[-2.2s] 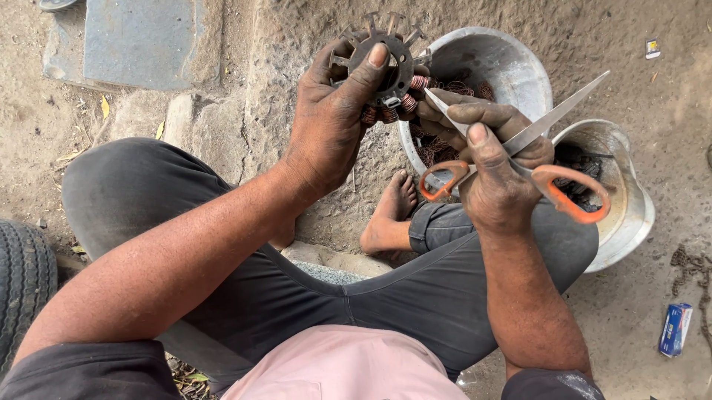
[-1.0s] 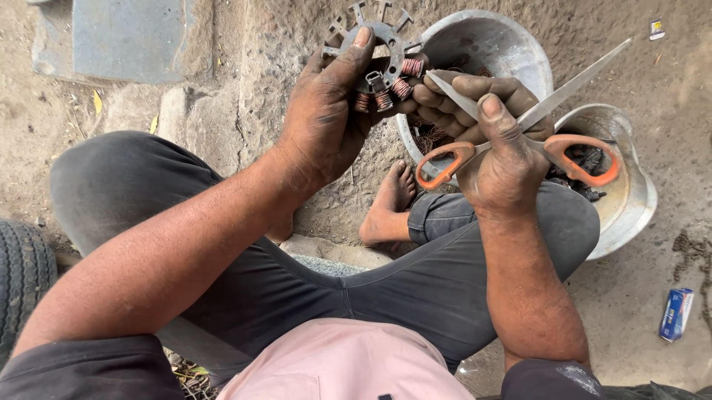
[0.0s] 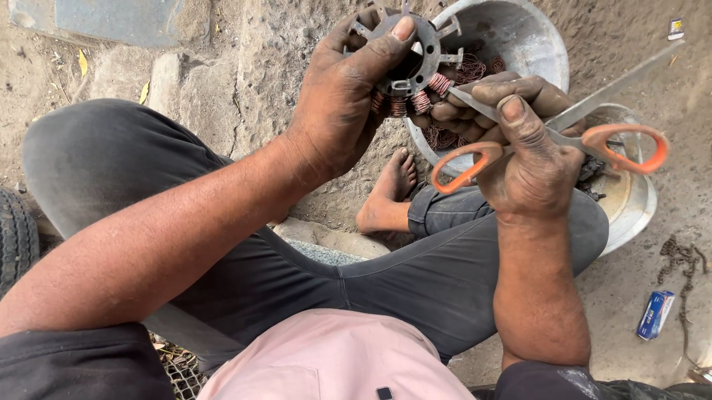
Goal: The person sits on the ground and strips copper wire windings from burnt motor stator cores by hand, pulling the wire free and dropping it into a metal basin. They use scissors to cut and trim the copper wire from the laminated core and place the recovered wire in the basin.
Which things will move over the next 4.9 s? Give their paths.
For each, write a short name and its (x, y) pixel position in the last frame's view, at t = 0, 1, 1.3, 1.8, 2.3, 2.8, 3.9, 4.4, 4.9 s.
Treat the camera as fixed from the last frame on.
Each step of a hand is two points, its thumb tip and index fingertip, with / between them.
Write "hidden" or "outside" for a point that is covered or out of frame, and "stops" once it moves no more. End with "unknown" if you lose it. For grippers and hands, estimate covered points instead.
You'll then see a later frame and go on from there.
motor stator core with copper windings: (403, 58) (420, 66) (422, 61) (421, 58) (419, 49) (424, 50) (430, 53) (444, 66) (439, 66)
orange-handled scissors: (541, 133) (557, 124) (559, 124) (527, 158) (518, 171) (518, 170) (534, 168) (563, 161) (558, 164)
left hand: (400, 28)/(411, 24) (396, 35)/(418, 32) (402, 36)/(422, 26) (405, 39)/(416, 17) (398, 24)/(416, 16) (400, 35)/(411, 9) (434, 76)/(437, 41) (442, 86)/(453, 51) (436, 84)/(449, 54)
right hand: (516, 102)/(489, 103) (524, 100)/(509, 94) (523, 100)/(516, 93) (477, 124)/(494, 109) (478, 119)/(498, 109) (483, 118)/(506, 109) (501, 116)/(526, 106) (532, 112)/(560, 105) (526, 117)/(551, 104)

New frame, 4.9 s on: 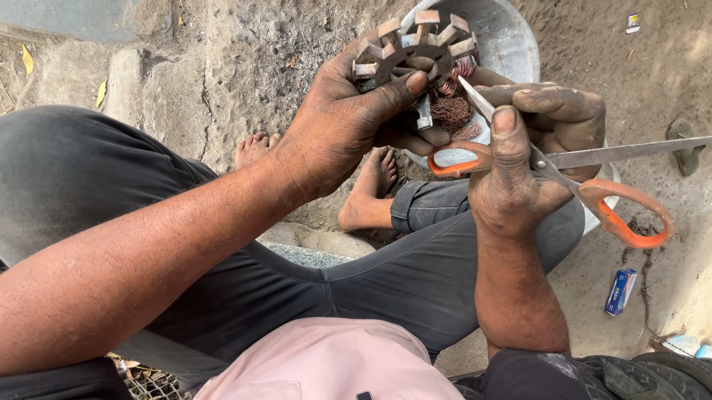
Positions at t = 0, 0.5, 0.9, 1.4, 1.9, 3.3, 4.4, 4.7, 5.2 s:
motor stator core with copper windings: (417, 62) (416, 59) (415, 56) (413, 58) (416, 60) (455, 117) (450, 94) (446, 97) (434, 93)
orange-handled scissors: (541, 162) (528, 160) (533, 151) (534, 155) (522, 161) (549, 146) (545, 142) (543, 140) (527, 143)
left hand: (415, 81)/(427, 49) (417, 85)/(425, 54) (418, 83)/(424, 54) (415, 84)/(420, 57) (418, 89)/(422, 57) (405, 158)/(462, 63) (435, 108)/(427, 82) (435, 104)/(429, 80) (423, 88)/(423, 77)
right hand: (508, 114)/(532, 100) (499, 114)/(518, 101) (503, 102)/(519, 92) (507, 111)/(529, 96) (493, 113)/(512, 101) (513, 104)/(528, 93) (509, 102)/(530, 91) (505, 103)/(522, 96) (488, 106)/(497, 100)

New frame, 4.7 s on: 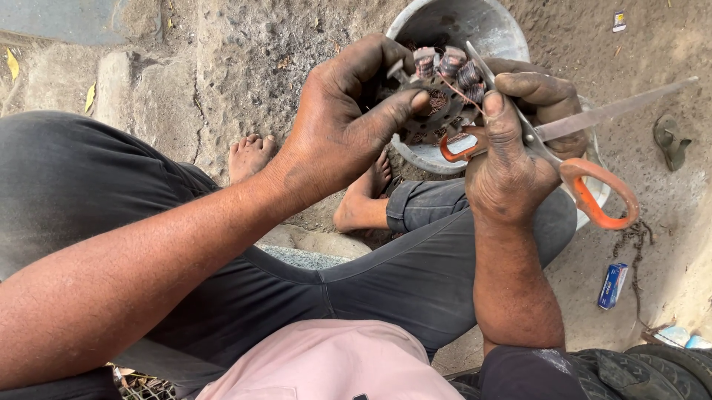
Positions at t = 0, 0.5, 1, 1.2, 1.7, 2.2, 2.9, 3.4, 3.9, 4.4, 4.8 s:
motor stator core with copper windings: (434, 93) (422, 90) (405, 80) (408, 82) (407, 88) (398, 84) (356, 15) outside outside (355, 21) (365, 46)
orange-handled scissors: (531, 136) (515, 139) (529, 153) (524, 149) (513, 153) (512, 161) (368, 87) (363, 76) (367, 87) (420, 134) (424, 162)
left hand: (423, 101)/(417, 77) (410, 84)/(411, 73) (398, 67)/(396, 69) (397, 70)/(399, 73) (395, 64)/(403, 75) (405, 97)/(401, 59) (333, 14)/outside outside/(344, 1) (342, 17)/(351, 10) outside outside/(359, 15)
right hand: (493, 99)/(509, 92) (476, 102)/(485, 96) (497, 111)/(507, 99) (492, 114)/(501, 100) (478, 118)/(489, 103) (470, 121)/(483, 104) (378, 142)/(387, 85) (365, 142)/(387, 87) (357, 133)/(389, 76) (443, 194)/(393, 154) (476, 218)/(395, 188)

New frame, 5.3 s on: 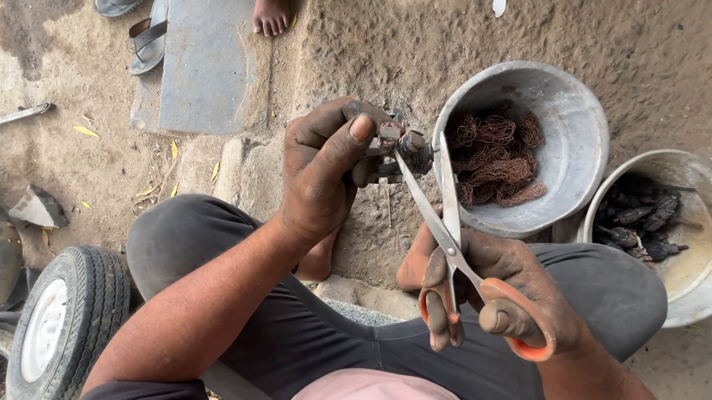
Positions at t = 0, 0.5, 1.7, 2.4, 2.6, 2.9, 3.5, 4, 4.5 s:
motor stator core with copper windings: (397, 151) (411, 147) (395, 140) (409, 117) (364, 71) (345, 69) (375, 142) (398, 164) (400, 174)
orange-handled scissors: (452, 251) (399, 223) (426, 190) (405, 183) (421, 165) (420, 170) (375, 228) stops
copper wire strand: hidden hidden hidden hidden hidden hidden hidden (423, 168) (441, 175)
left hand: (362, 126)/(386, 142) (386, 119)/(402, 102) (370, 106)/(380, 124) (448, 123)/(416, 85) (384, 86)/(369, 62) (356, 72)/(356, 56) (372, 130)/(377, 117) (407, 163)/(406, 156) (399, 167)/(403, 166)
right hand: (502, 313)/(428, 276) (361, 272)/(376, 238) (395, 218)/(409, 189) (404, 204)/(419, 174) (425, 178)/(455, 150) (429, 183)/(456, 161) (419, 168)/(428, 161) (419, 168)/(433, 171) (451, 175)/(456, 181)

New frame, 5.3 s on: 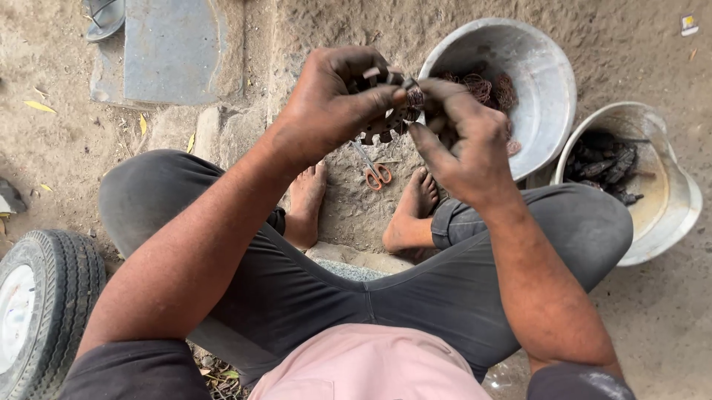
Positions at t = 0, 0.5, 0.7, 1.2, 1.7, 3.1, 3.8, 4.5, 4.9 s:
motor stator core with copper windings: (389, 107) (392, 87) (401, 102) (378, 85) (391, 92) (383, 88) (395, 106) (391, 110) (386, 96)
copper wire strand: (423, 98) (438, 96) (459, 93) (470, 77) (443, 94) (457, 87) (447, 97) (435, 99) (449, 94)
left hand: (397, 90)/(390, 90) (407, 91)/(406, 87) (409, 98)/(409, 89) (394, 72)/(391, 69) (403, 90)/(399, 83) (402, 78)/(394, 76) (405, 100)/(401, 92) (409, 96)/(403, 88) (401, 87)/(397, 72)
right hand: (422, 119)/(428, 86) (453, 101)/(451, 90) (480, 88)/(472, 88) (497, 73)/(498, 69) (463, 89)/(454, 90) (512, 89)/(494, 93) (472, 91)/(459, 95) (458, 109)/(449, 90) (480, 94)/(466, 96)

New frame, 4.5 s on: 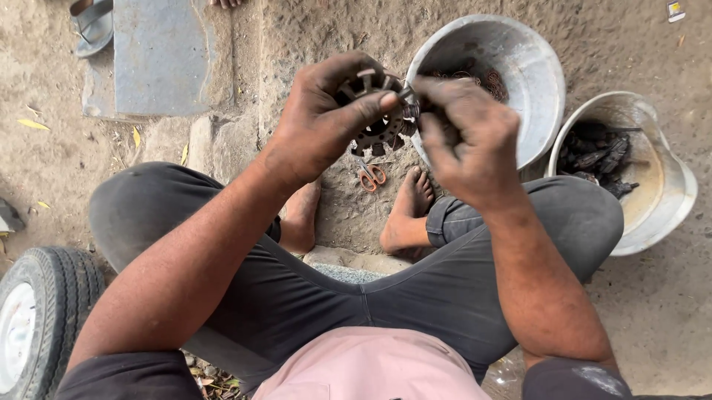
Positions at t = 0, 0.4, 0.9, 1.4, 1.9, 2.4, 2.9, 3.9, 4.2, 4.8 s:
motor stator core with copper windings: (376, 111) (370, 98) (369, 106) (366, 95) (372, 107) (356, 85) (372, 104) (370, 104) (376, 107) (362, 89)
copper wire strand: (418, 98) (433, 93) (439, 82) (432, 95) (433, 92) (430, 95) (415, 92) (417, 101) (431, 96) (435, 106)
left hand: (392, 96)/(386, 89) (383, 88)/(379, 74) (389, 97)/(381, 92) (380, 84)/(379, 74) (388, 92)/(380, 85) (377, 76)/(374, 67) (384, 87)/(380, 78) (378, 87)/(380, 78) (385, 94)/(384, 82) (379, 81)/(371, 75)
right hand: (442, 107)/(432, 88) (464, 91)/(450, 94) (459, 95)/(450, 74) (465, 93)/(453, 99) (441, 92)/(437, 78) (462, 96)/(450, 103) (432, 101)/(423, 80) (426, 108)/(418, 91) (453, 89)/(442, 92) (471, 98)/(456, 103)

